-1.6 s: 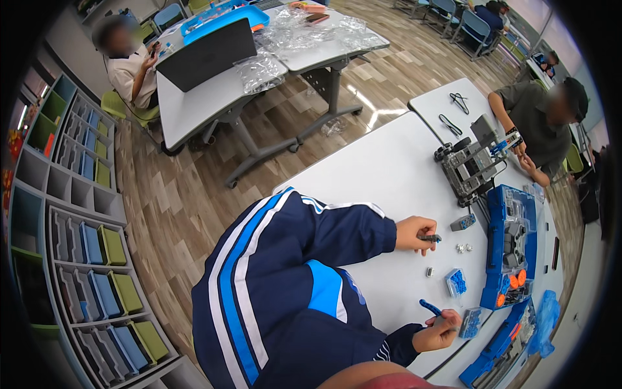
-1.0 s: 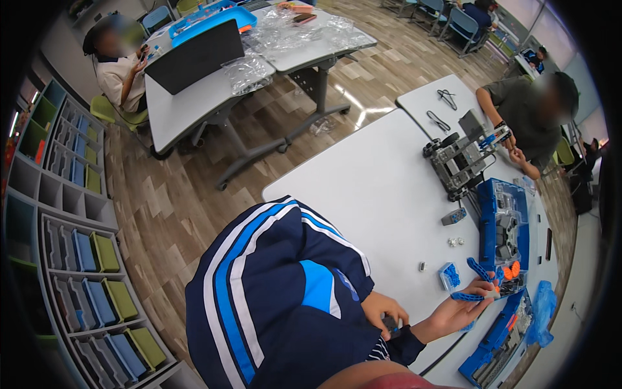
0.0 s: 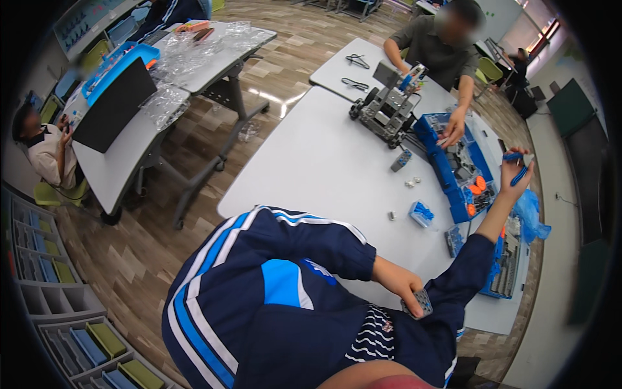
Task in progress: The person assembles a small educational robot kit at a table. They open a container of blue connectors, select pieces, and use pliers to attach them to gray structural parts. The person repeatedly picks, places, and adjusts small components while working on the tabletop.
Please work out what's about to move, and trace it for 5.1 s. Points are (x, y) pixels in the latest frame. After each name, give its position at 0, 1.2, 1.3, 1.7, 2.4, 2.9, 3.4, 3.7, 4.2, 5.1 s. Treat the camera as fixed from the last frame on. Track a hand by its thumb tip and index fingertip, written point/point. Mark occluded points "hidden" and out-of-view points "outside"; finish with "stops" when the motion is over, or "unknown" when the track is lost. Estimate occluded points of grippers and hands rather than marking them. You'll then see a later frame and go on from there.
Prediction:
blue-handled gray pliers: (520, 166) (404, 225) (417, 209) (372, 208) (378, 208) (376, 204) (452, 226) (442, 224) (430, 220) (375, 205)
dark gray perforated plate: (418, 303) (442, 100) (418, 134) (367, 168) (368, 179) (357, 161) (359, 179) (358, 181) (362, 184) (363, 186)
small blue pin: hidden hidden hidden hidden hidden (373, 183) (450, 206) hidden hidden hidden
small blue pin: hidden hidden hidden (369, 163) (362, 159) (357, 157) (362, 175) (363, 178) (366, 179) (370, 186)
left hand: (418, 316)/(416, 318) (450, 109)/(450, 110) (424, 142)/(427, 142) (372, 173)/(377, 168) (370, 183)/(384, 176) (361, 163)/(360, 164) (365, 183)/(364, 182) (364, 186)/(363, 183) (368, 188)/(368, 186) (365, 191)/(374, 182)
right hand: (532, 161)/(526, 152) (387, 213)/(385, 208) (414, 193)/(411, 189) (367, 199)/(368, 188) (372, 200)/(375, 190) (374, 196)/(370, 192) (443, 221)/(449, 213) (433, 223)/(430, 211) (418, 216)/(423, 201) (370, 202)/(376, 191)

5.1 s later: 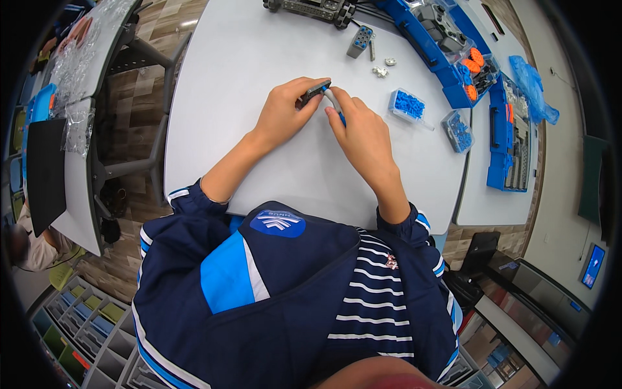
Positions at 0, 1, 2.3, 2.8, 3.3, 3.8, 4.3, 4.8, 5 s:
blue-handled gray pliers: (339, 112) (339, 112) (343, 119) (345, 116) (339, 116) (339, 122) (440, 120) stops
dark gray perforated plate: (315, 91) (313, 90) (312, 85) (317, 92) (310, 91) (304, 77) (310, 91) stops
left hand: (319, 97)/(329, 81) (315, 95)/(324, 86) (316, 91)/(323, 77) (318, 96)/(329, 82) (317, 91)/(321, 89) (304, 75)/(309, 74) (316, 89)/(316, 91) stops
right hand: (329, 111)/(335, 92) (325, 106)/(333, 104) (326, 117)/(337, 103) (329, 109)/(336, 97) (326, 108)/(328, 104) (332, 108)/(323, 108) (428, 118)/(430, 102) (420, 124)/(420, 103) (423, 122)/(423, 104)

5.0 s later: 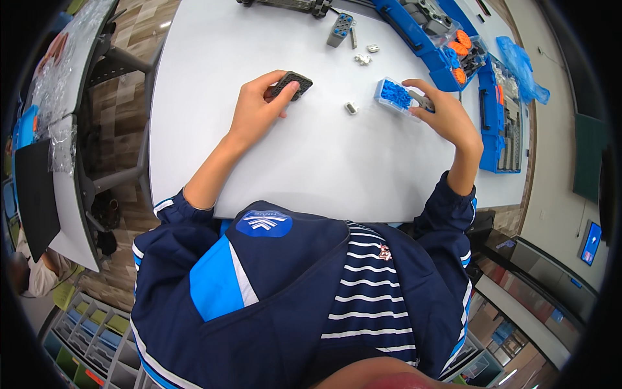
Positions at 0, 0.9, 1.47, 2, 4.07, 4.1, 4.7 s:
blue-handled gray pliers: (426, 103) (323, 115) (321, 112) (345, 107) (324, 108) (325, 108) (323, 98)
dark gray perforated plate: (292, 87) (303, 86) (297, 80) (296, 82) (297, 111) stops
left hand: (298, 86)/(299, 84) (300, 91)/(309, 79) (298, 86)/(304, 81) (285, 87)/(296, 69) (297, 91)/(293, 87) stops
right hand: (411, 109)/(410, 90) (306, 108)/(317, 99) (305, 104)/(310, 95) (324, 96)/(327, 96) (306, 110)/(316, 105) stops

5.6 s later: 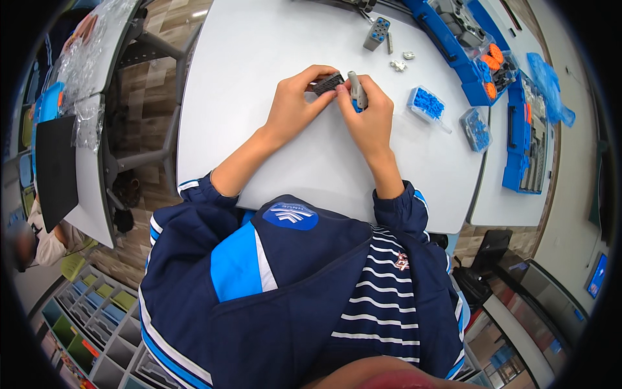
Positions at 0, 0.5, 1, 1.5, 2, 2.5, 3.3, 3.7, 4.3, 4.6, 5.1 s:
blue-handled gray pliers: (358, 99) (349, 98) (334, 102) (349, 97) (336, 109) (345, 116) (350, 125) (341, 132) (360, 119) (347, 130) (332, 146)
dark gray perforated plate: (328, 84) (329, 85) (320, 75) (335, 81) (305, 59) (324, 78) (335, 78) (335, 78) (335, 78) (335, 78) (321, 71)
left hand: (334, 92)/(335, 69) (329, 88)/(337, 76) (309, 72)/(310, 60) (327, 87)/(330, 72) (304, 59)/(304, 49) (322, 76)/(327, 62) (333, 95)/(338, 89) outside (365, 10)/outside (317, 89)/(311, 60) (315, 87)/(308, 61)
right hand: (341, 86)/(347, 85) (338, 90)/(345, 94) (325, 96)/(332, 93) (338, 90)/(346, 88) (325, 102)/(333, 105) (331, 108)/(337, 102) (343, 91)/(345, 103) (322, 96)/(326, 114) (353, 80)/(354, 98) (332, 97)/(331, 110) (308, 117)/(307, 129)

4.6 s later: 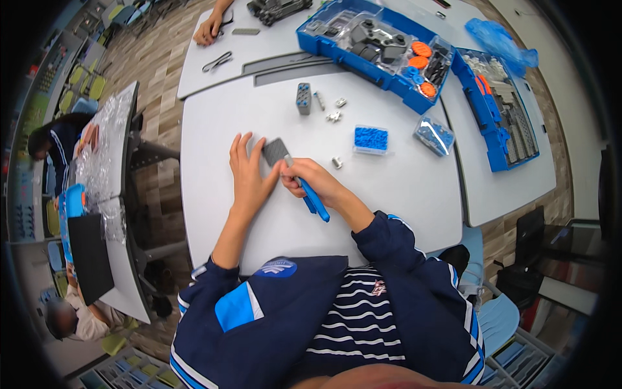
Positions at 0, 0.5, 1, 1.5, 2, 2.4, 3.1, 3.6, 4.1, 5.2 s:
blue-handled gray pliers: (307, 192) (300, 208) (292, 206) (284, 196) hidden hidden (313, 198) (318, 193) (316, 196) (312, 197)
dark gray perforated plate: (276, 152) (267, 152) (265, 149) (490, 87) hidden hidden hidden hidden hidden hidden
clear box of gray pins: hidden hidden hidden hidden hidden hidden (259, 99) (266, 119) (272, 127) (281, 141)
left hand: (280, 164)/(265, 142) (278, 164)/(264, 144) (263, 157)/(249, 141) (486, 96)/(485, 70) (507, 126)/(499, 102) (500, 120)/(497, 112) (269, 80)/(242, 63) (270, 132)/(254, 112) (274, 143)/(261, 121) (267, 150)/(273, 133)
right hand: (285, 169)/(289, 179) (273, 191)/(277, 201) (268, 190)/(271, 199) (262, 183)/(262, 190) (341, 171)/(340, 178) (337, 170)/(338, 179) (283, 200)/(294, 201) (290, 190)/(298, 193) (288, 189)/(296, 194) (283, 192)/(290, 198)

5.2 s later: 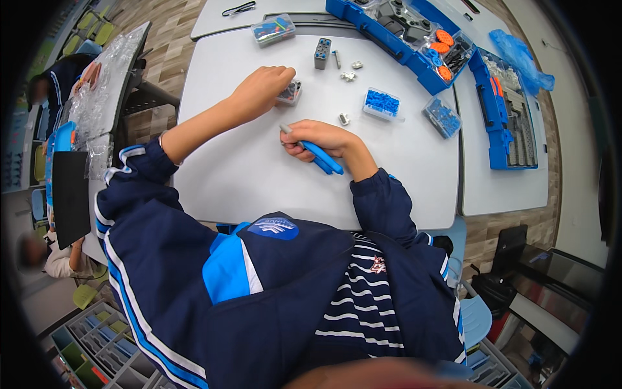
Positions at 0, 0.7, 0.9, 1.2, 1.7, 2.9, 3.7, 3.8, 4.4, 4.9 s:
blue-handled gray pliers: (313, 150) (300, 107) (328, 113) (309, 130) (307, 136) (359, 131) (355, 134) (355, 134) (356, 120) (349, 124)
clear box of gray pins: (289, 92) (276, 108) stops
clear box of multicolored parts: (273, 29) (273, 29) (273, 29) (278, 28) (291, 39) (251, 56) (259, 49) (260, 49) (250, 56) (250, 56)
small white connector: (343, 119) (343, 119) (343, 119) (343, 119) (343, 119) (345, 118) (345, 117) (344, 118) (343, 100) (326, 100)
left hand: (273, 98)/(284, 82) (260, 114)/(273, 104) (258, 116)/(272, 91) (276, 35)/(266, 9) (279, 56)/(279, 35) (243, 48)/(240, 31) (274, 55)/(261, 32) (274, 55)/(261, 32) (254, 29)/(246, 13) (326, 105)/(335, 93)
right hand: (284, 139)/(290, 146) (277, 96)/(287, 94) (306, 96)/(314, 98) (292, 113)/(298, 115) (290, 126)/(297, 125) (345, 124)/(353, 111) (344, 123)/(350, 112) (343, 122)/(350, 111) (338, 109)/(347, 96) (332, 113)/(334, 95)

